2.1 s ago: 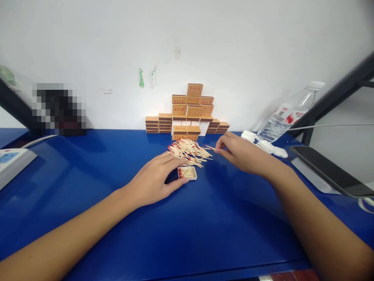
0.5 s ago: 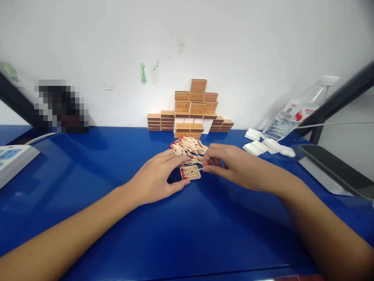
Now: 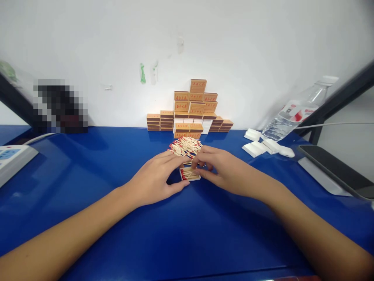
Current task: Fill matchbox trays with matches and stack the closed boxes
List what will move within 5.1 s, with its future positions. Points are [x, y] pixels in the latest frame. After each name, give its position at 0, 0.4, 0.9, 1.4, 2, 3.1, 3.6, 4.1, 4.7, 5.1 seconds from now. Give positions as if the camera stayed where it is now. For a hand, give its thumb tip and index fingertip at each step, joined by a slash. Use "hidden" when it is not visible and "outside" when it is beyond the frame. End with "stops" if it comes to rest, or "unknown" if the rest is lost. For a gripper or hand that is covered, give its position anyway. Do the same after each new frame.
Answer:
right hand: [197, 168]/[195, 172] [194, 172]/[197, 177] [194, 173]/[190, 179] [194, 175]/[192, 179] [194, 171]/[195, 175] [214, 157]/[214, 159] [218, 150]/[219, 153] [216, 148]/[219, 153] [216, 150]/[220, 154] [218, 146]/[220, 150]

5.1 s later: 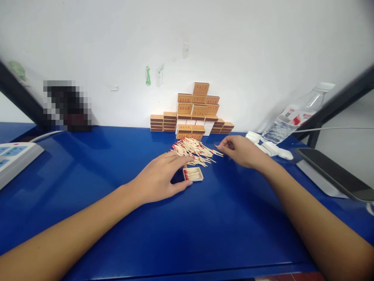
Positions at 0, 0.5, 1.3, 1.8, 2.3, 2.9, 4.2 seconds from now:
red-tipped matchsticks: [218, 153] [217, 153] [193, 165] [191, 170] hidden hidden hidden
left hand: [191, 181]/[195, 161] [191, 182]/[196, 161] [191, 181]/[196, 155] stops
right hand: [219, 147]/[221, 152] [219, 153]/[223, 159] [200, 165]/[204, 170] [197, 167]/[197, 171] [196, 169]/[193, 173] [197, 168]/[192, 172] [199, 173]/[194, 178]

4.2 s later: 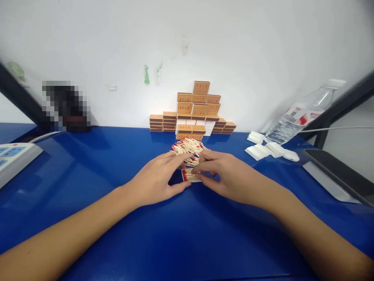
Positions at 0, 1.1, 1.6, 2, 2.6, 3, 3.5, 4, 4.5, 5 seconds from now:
red-tipped matchstick: hidden hidden hidden hidden hidden hidden [212, 154] [212, 151] [194, 171] hidden
right hand: [199, 174]/[194, 180] [195, 172]/[191, 176] [194, 173]/[191, 176] [194, 172]/[191, 176] [196, 170]/[194, 176] [202, 158]/[200, 163] [217, 156]/[220, 160] [217, 153]/[219, 157] [198, 170]/[201, 174] [198, 169]/[198, 172]

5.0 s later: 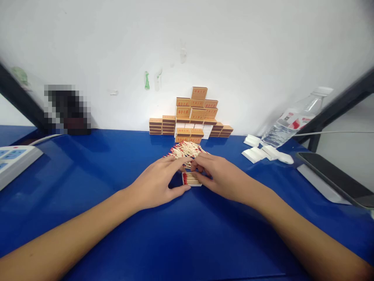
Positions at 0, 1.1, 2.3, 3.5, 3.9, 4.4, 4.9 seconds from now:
white matchbox tray: [192, 180] [191, 179] [191, 177] [191, 175] [185, 161] [183, 155] [184, 151]
orange matchbox sleeve: [218, 124] [218, 124] [218, 124] [218, 124] [227, 118] [199, 151] [202, 150]
left hand: [189, 187]/[195, 161] [188, 186]/[192, 159] [188, 184]/[192, 165] [189, 182]/[192, 166] [184, 167]/[182, 148] [182, 164]/[180, 144] [183, 160]/[176, 139]
right hand: [197, 172]/[196, 175] [212, 149]/[214, 153] [218, 146]/[218, 149] [229, 123]/[231, 129] [227, 117]/[233, 124] [204, 147]/[211, 159] [205, 149]/[210, 159]

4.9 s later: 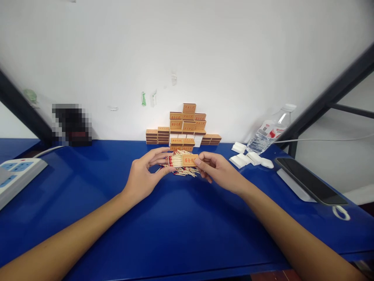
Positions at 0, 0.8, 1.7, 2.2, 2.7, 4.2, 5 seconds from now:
orange matchbox sleeve: [191, 160] [175, 162] [150, 128] stops
white matchbox tray: [238, 162] [238, 162] [238, 162] [229, 155] [189, 188] [183, 181] [183, 180]
small bunch of red-tipped matches: hidden hidden hidden hidden [197, 162] [182, 182] [184, 179]
left hand: [175, 168]/[170, 150] [177, 175]/[171, 158] [152, 131]/[146, 123] [165, 159]/[162, 161] [183, 196]/[180, 186] [182, 186]/[177, 179] [178, 182]/[179, 184]
right hand: [193, 159]/[199, 167] [178, 181]/[178, 150] [200, 154]/[199, 157] [228, 159]/[230, 162] [198, 160]/[203, 163] [187, 181]/[188, 179] [189, 182]/[194, 184]

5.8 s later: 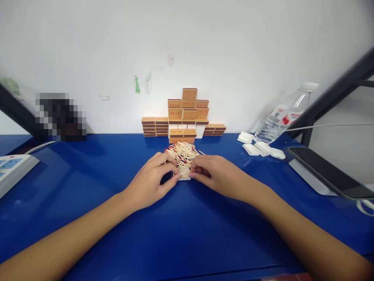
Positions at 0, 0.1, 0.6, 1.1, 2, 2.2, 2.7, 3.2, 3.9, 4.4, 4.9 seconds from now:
white matchbox tray: [183, 174] [184, 174] [182, 174] [183, 175] [184, 178] [184, 179] [184, 182] stops
small bunch of red-tipped matches: [184, 171] [184, 171] [182, 174] [184, 175] [184, 180] [184, 182] [184, 185] stops
left hand: [179, 175]/[179, 177] [180, 173]/[181, 174] [182, 181]/[179, 165] [182, 182]/[178, 173] [182, 185]/[180, 176] [183, 187]/[185, 175] [184, 188]/[185, 174] [184, 190]/[188, 171] [182, 187]/[187, 169] [184, 188]/[189, 170] [184, 189]/[187, 170]
right hand: [193, 174]/[197, 178] [193, 174]/[197, 177] [195, 168]/[194, 170] [193, 173]/[191, 177] [190, 178]/[192, 182] [188, 179]/[188, 182] [188, 184]/[185, 187] [189, 185]/[185, 191] [191, 177]/[187, 179] [189, 182]/[190, 184] [189, 180]/[188, 182]

